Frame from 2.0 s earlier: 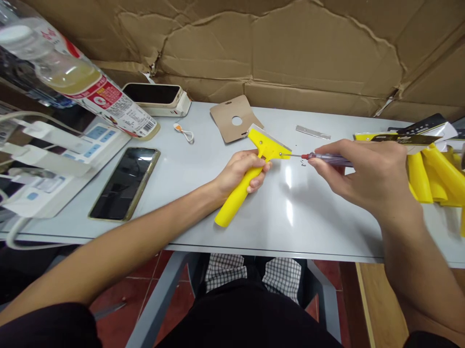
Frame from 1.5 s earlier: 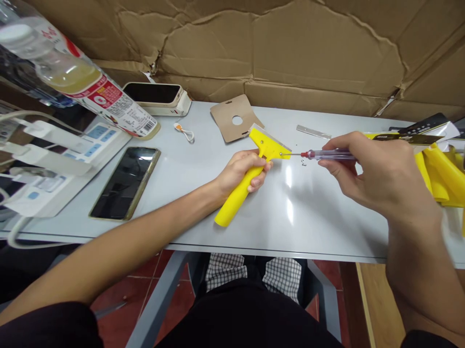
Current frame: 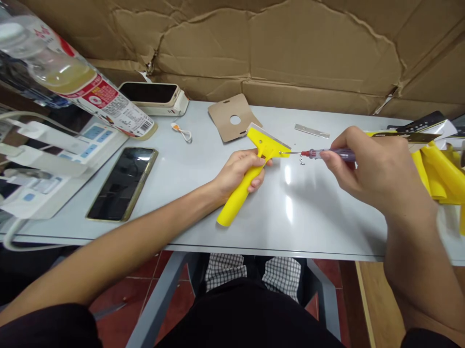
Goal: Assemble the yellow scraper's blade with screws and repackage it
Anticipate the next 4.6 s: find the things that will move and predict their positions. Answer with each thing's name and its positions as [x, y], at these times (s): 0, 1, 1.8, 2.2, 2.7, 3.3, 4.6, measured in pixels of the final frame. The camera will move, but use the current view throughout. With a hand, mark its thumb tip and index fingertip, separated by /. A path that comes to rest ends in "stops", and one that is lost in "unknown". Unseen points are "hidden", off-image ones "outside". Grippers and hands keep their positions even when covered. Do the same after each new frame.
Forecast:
right hand: [322, 156]/[330, 152] [330, 161]/[328, 150] [324, 152]/[331, 151] [325, 164]/[328, 148] [323, 160]/[329, 151] [323, 156]/[336, 166] [324, 162]/[323, 158]

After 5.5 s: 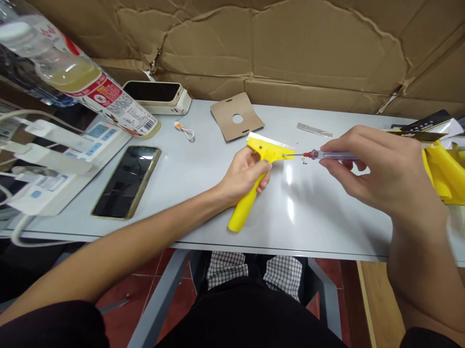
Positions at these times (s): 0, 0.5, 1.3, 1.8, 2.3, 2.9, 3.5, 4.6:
yellow scraper: [256, 180] [258, 182] [258, 183] [259, 184] [257, 183] [258, 180] [253, 169] [257, 163]
purple and red screwdriver: [323, 155] [321, 161] [323, 161] [325, 160] [323, 158] [312, 165] [312, 168] [311, 174]
left hand: [277, 167]/[268, 155] [276, 170]/[271, 158] [278, 170]/[274, 160] [277, 170]/[277, 162] [276, 168]/[273, 158] [277, 164]/[267, 153] [268, 151]/[262, 137] [274, 142]/[261, 127]
right hand: [326, 159]/[321, 157] [318, 164]/[319, 163] [320, 166]/[321, 163] [326, 166]/[318, 159] [322, 162]/[316, 160] [316, 168]/[298, 159] [313, 172]/[303, 169] [318, 156]/[307, 157]

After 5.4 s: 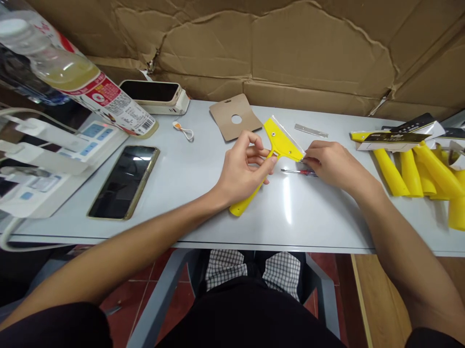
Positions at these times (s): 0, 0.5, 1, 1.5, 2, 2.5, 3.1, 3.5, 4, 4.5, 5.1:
yellow scraper: [264, 168] [270, 175] [270, 174] [269, 173] [270, 173] [269, 171] [268, 171] [260, 176] [253, 165] [266, 180] [269, 189]
left hand: [278, 161]/[259, 151] [282, 172]/[267, 167] [281, 174]/[269, 171] [281, 173]/[268, 171] [284, 173]/[265, 169] [282, 174]/[287, 160] [273, 173]/[291, 158] [277, 165]/[285, 152] [266, 144]/[270, 129] [282, 162]/[286, 150] [290, 171]/[286, 165]
right hand: [308, 158]/[301, 164] [313, 160]/[304, 166] [298, 167]/[293, 166] [294, 169]/[294, 162] [289, 165]/[301, 153] [289, 162]/[294, 152] [292, 154]/[291, 152] [307, 147]/[304, 148] [314, 162]/[304, 169] [302, 162]/[297, 165] [293, 161]/[293, 163]

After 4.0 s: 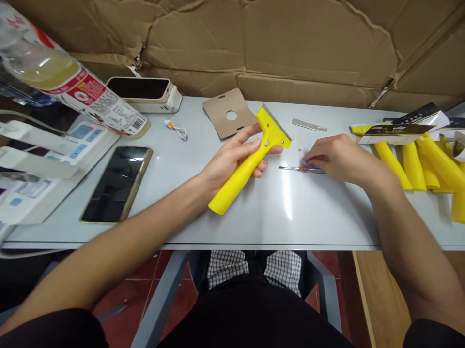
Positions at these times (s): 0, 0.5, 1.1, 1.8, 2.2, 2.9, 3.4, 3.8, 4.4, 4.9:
yellow scraper: [250, 162] [263, 178] [267, 187] [254, 165] [251, 163] [261, 177] stops
purple and red screwdriver: [308, 169] [308, 169] [308, 169] [308, 169] [307, 165] [315, 152] [316, 151] [319, 147] [317, 142] [316, 144]
small silver screw: hidden [298, 156] [291, 159] [270, 130] [265, 127] [279, 144] stops
left hand: [263, 140]/[267, 124] [280, 159]/[284, 146] [287, 168]/[284, 161] [266, 146]/[268, 132] [263, 142]/[264, 128] [275, 157]/[275, 147] [275, 158]/[273, 149] stops
right hand: [313, 158]/[303, 165] [301, 158]/[295, 162] [291, 158]/[291, 159] [313, 171]/[311, 163] [309, 169]/[300, 171] [311, 156]/[301, 154] [312, 154]/[302, 151] [323, 153]/[310, 150] [321, 146]/[313, 148] [318, 150]/[315, 150]

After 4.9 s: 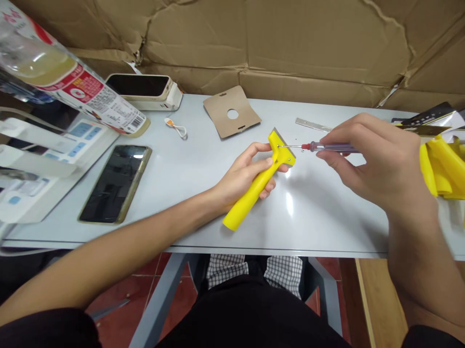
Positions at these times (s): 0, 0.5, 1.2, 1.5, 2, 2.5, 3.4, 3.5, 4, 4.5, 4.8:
purple and red screwdriver: [322, 147] [323, 146] [322, 146] [322, 145] [323, 145] [323, 146] [323, 148] [322, 150] [321, 156] [327, 151] [322, 156]
right hand: [323, 153]/[319, 153] [326, 149]/[323, 146] [326, 155]/[324, 142] [327, 152]/[328, 149] [327, 152]/[331, 147] [327, 152]/[332, 150] [322, 154]/[322, 150] [321, 158]/[317, 143] [319, 157]/[319, 161] [326, 158]/[326, 155] [319, 156]/[310, 155]

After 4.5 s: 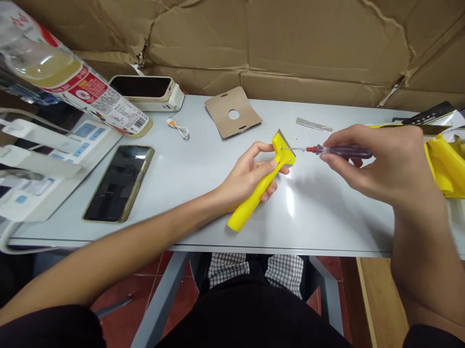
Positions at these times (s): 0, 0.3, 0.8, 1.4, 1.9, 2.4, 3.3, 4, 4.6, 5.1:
yellow scraper: [264, 181] [264, 179] [264, 180] [256, 175] [257, 167] [264, 163] [261, 163] [268, 163] [270, 163] [302, 134]
purple and red screwdriver: [327, 150] [322, 156] [325, 155] [325, 157] [318, 160] [296, 183] [313, 194] [321, 182] [331, 168] [331, 168]
left hand: [282, 161]/[273, 154] [282, 160]/[272, 154] [283, 161]/[272, 154] [281, 160]/[274, 144] [273, 146]/[271, 150] [270, 139]/[264, 142] [271, 138]/[264, 136] [275, 142]/[266, 137] [285, 160]/[254, 148] [242, 131]/[231, 106]
right hand: [327, 157]/[326, 155] [320, 155]/[311, 155] [318, 153]/[310, 154] [322, 161]/[315, 160] [321, 163]/[315, 158] [281, 185]/[291, 189] [316, 198]/[311, 198] [284, 181]/[301, 172] [266, 190]/[269, 169] [292, 154]/[295, 147]

